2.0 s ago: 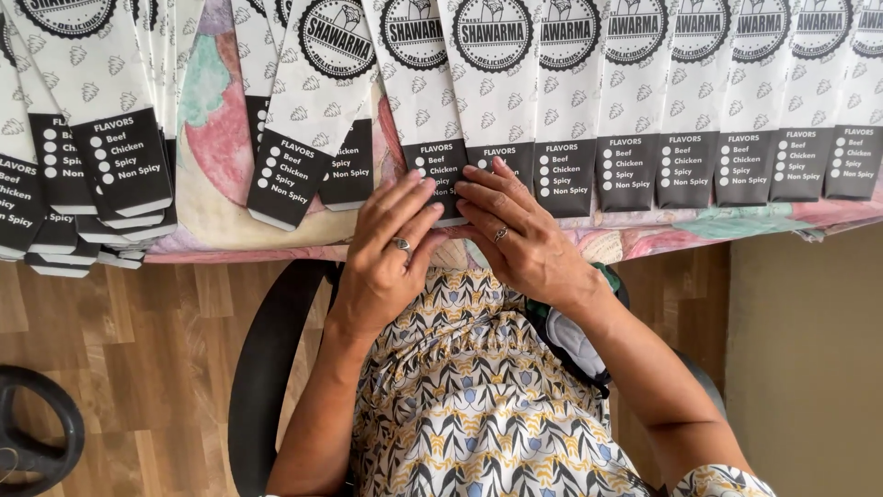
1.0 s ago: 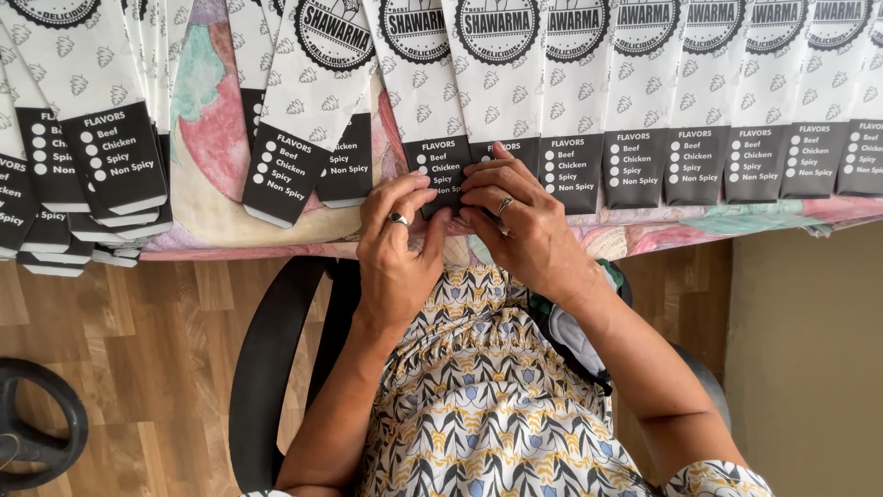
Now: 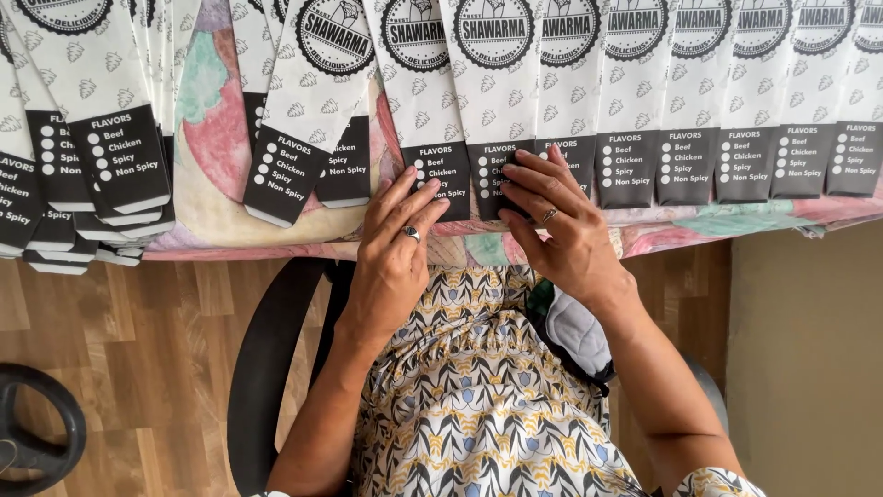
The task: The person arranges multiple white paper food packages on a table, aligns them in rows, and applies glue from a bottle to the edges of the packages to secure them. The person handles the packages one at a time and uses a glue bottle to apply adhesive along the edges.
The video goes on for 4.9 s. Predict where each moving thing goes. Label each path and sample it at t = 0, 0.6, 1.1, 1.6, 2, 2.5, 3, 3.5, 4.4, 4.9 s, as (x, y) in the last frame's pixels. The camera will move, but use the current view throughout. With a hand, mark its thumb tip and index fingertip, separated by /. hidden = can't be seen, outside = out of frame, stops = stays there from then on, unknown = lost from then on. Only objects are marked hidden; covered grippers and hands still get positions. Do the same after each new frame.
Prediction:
white and black shawarma paper package: (313, 105) (313, 105) (301, 100) (256, 106) (260, 110) (260, 110) (260, 110) (260, 110) (246, 109) (248, 108)
white and black shawarma paper package: (359, 108) (359, 108) (349, 102) (339, 102) (343, 106) (342, 111) (343, 110) (342, 109) (330, 112) (330, 112)
white and black shawarma paper package: (254, 64) (254, 64) (254, 64) hidden hidden hidden hidden hidden hidden (209, 94)
left hand: (425, 223)/(450, 204) (381, 209)/(398, 189) (296, 174)/(282, 125) (316, 189)/(301, 165) (358, 236)/(347, 219) (352, 223)/(345, 222) (355, 218)/(341, 216) (318, 229)/(336, 227) (235, 189)/(216, 151) (242, 185)/(221, 150)
right hand: (502, 208)/(499, 186) (476, 209)/(472, 191) (353, 240)/(341, 206) (359, 235)/(352, 209) (362, 235)/(364, 224) (363, 222)/(369, 223) (374, 213)/(374, 213) (378, 215)/(366, 215) (300, 253)/(291, 214) (297, 250)/(296, 205)

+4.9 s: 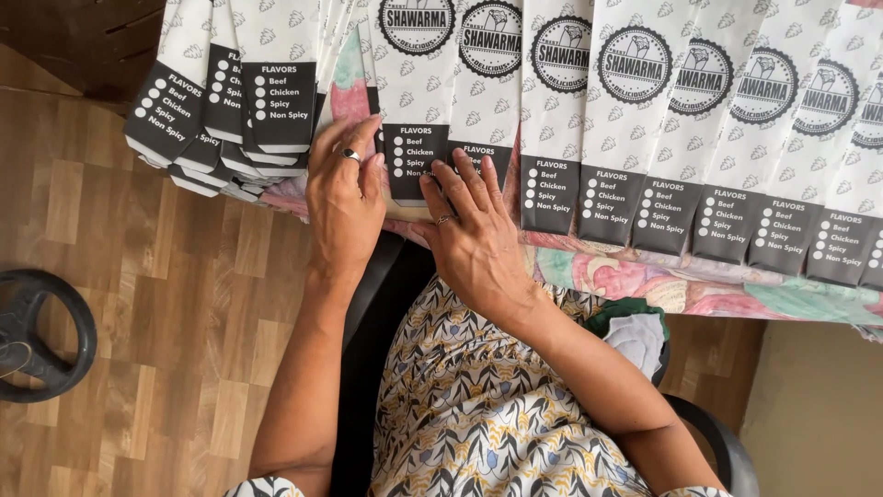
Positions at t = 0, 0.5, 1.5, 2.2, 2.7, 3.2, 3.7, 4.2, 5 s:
white and black shawarma paper package: (415, 86) (411, 89) (422, 92) (426, 93) (426, 98) (428, 97) (427, 95) (435, 93) (435, 93)
white and black shawarma paper package: (370, 66) (355, 81) (356, 79) (354, 82) stops
left hand: (378, 153)/(377, 117) (334, 172)/(352, 124) (374, 186)/(389, 156) (412, 211)/(410, 190) (405, 205)/(406, 197) (403, 192)/(402, 187) (394, 194)/(406, 187) (315, 190)/(330, 174) (330, 177)/(324, 184)
right hand: (412, 223)/(424, 182) (408, 224)/(424, 180) (399, 215)/(410, 177) (446, 216)/(459, 192) (422, 212)/(426, 210) (428, 199)/(433, 201) (430, 200)/(429, 197) (392, 198)/(383, 185) (346, 190)/(353, 192)

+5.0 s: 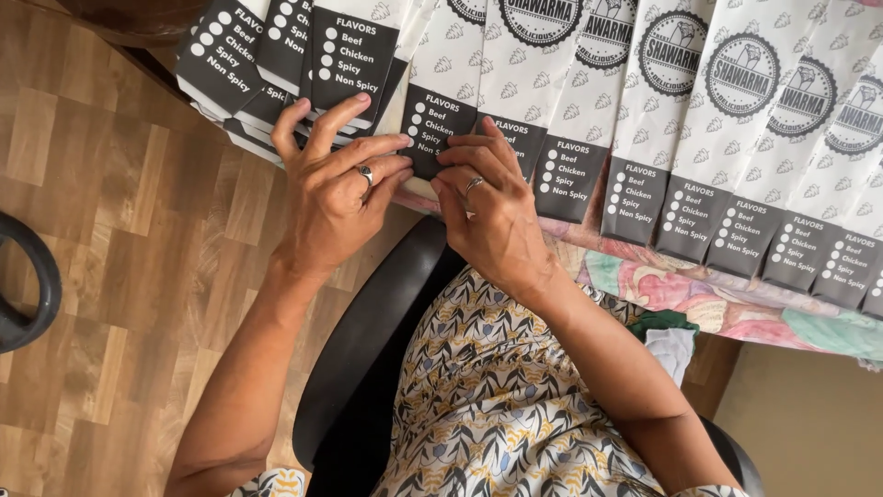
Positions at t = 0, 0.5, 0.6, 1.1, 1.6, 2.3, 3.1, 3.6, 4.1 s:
left hand: (416, 160)/(408, 166) (416, 154)/(411, 155) (406, 149)/(409, 157) (428, 120)/(397, 93) (395, 65)/outside (438, 70)/outside (803, 166)/(838, 144) outside outside
right hand: (434, 176)/(440, 180) (440, 172)/(439, 170) (445, 173)/(441, 171) (458, 182)/(444, 176) (465, 179)/(454, 167) (470, 189)/(456, 164) outside outside outside

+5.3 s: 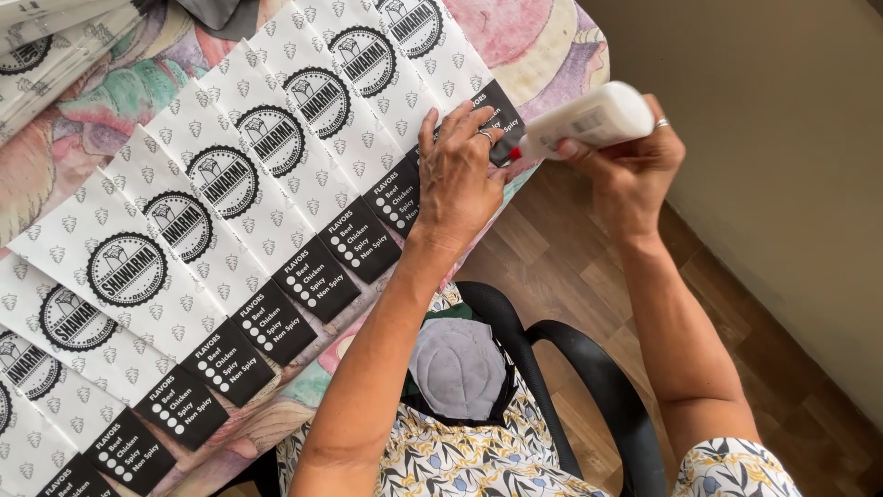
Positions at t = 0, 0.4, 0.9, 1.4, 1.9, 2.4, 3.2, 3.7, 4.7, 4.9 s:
white glue bottle with red tip: (585, 124) (575, 131) (618, 115) (607, 112) (612, 109) (608, 120) (544, 152) (545, 150) (522, 165) (536, 155)
left hand: (505, 175)/(501, 137) (502, 173)/(500, 133) (510, 152)/(501, 139) (477, 143)/(499, 139) (484, 141)/(499, 141) (449, 166)/(455, 165) (462, 217)/(456, 179) (467, 214)/(457, 179) (443, 183)/(458, 179) (443, 181)/(457, 179)
right hand: (553, 140)/(599, 115) (548, 154)/(588, 136) (593, 133)/(639, 113) (577, 129)/(621, 113) (584, 123)/(625, 107) (592, 133)/(621, 117) (510, 172)/(548, 145) (512, 171)/(551, 144) (498, 184)/(534, 154) (509, 174)/(546, 146)

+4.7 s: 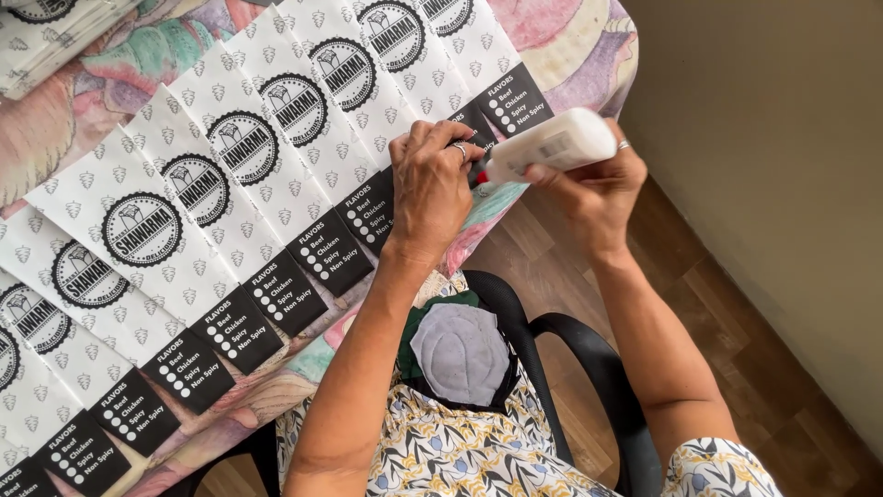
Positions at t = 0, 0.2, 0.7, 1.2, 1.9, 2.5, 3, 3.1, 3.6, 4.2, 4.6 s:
white glue bottle with red tip: (549, 148) (564, 138) (611, 125) (538, 155) (525, 164) (538, 161) (535, 154) (526, 161) (550, 149) (471, 190) (432, 218)
left hand: (464, 164)/(480, 161) (465, 163)/(479, 161) (460, 158)/(473, 154) (443, 203)/(442, 188) (437, 228)/(440, 190) (442, 209)/(441, 188) (423, 197)/(442, 189) (421, 196)/(441, 188) (424, 194)/(443, 191) (395, 248)/(386, 229) (399, 260)/(384, 229)
right hand: (523, 166)/(562, 137) (535, 157)/(574, 130) (586, 135)/(622, 113) (512, 174)/(545, 141) (497, 187)/(530, 154) (512, 183)/(544, 152) (511, 176)/(543, 145) (498, 184)/(532, 150) (533, 169)/(563, 143) (454, 217)/(479, 180) (423, 243)/(437, 212)

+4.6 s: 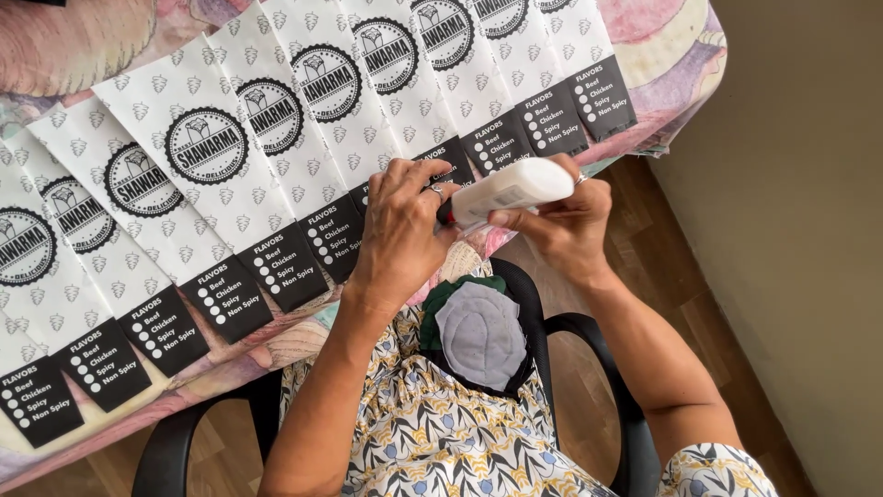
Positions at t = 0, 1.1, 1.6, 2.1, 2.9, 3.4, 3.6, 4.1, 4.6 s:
white glue bottle with red tip: (510, 192) (520, 185) (519, 184) (577, 162) (465, 202) (478, 196) (449, 212) (472, 201) (489, 191)
left hand: (458, 230)/(453, 196) (436, 200)/(452, 196) (433, 196)/(453, 196) (443, 193)/(456, 189) (398, 257)/(391, 223) (399, 254)/(391, 221) (400, 256)/(389, 223) (396, 234)/(396, 222) (381, 228)/(395, 221)
right hand: (494, 215)/(517, 186) (504, 209)/(528, 181) (494, 210)/(520, 182) (554, 179)/(587, 153) (455, 227)/(473, 197) (464, 222)/(485, 189) (442, 237)/(459, 203) (453, 224)/(476, 192) (471, 214)/(495, 182)

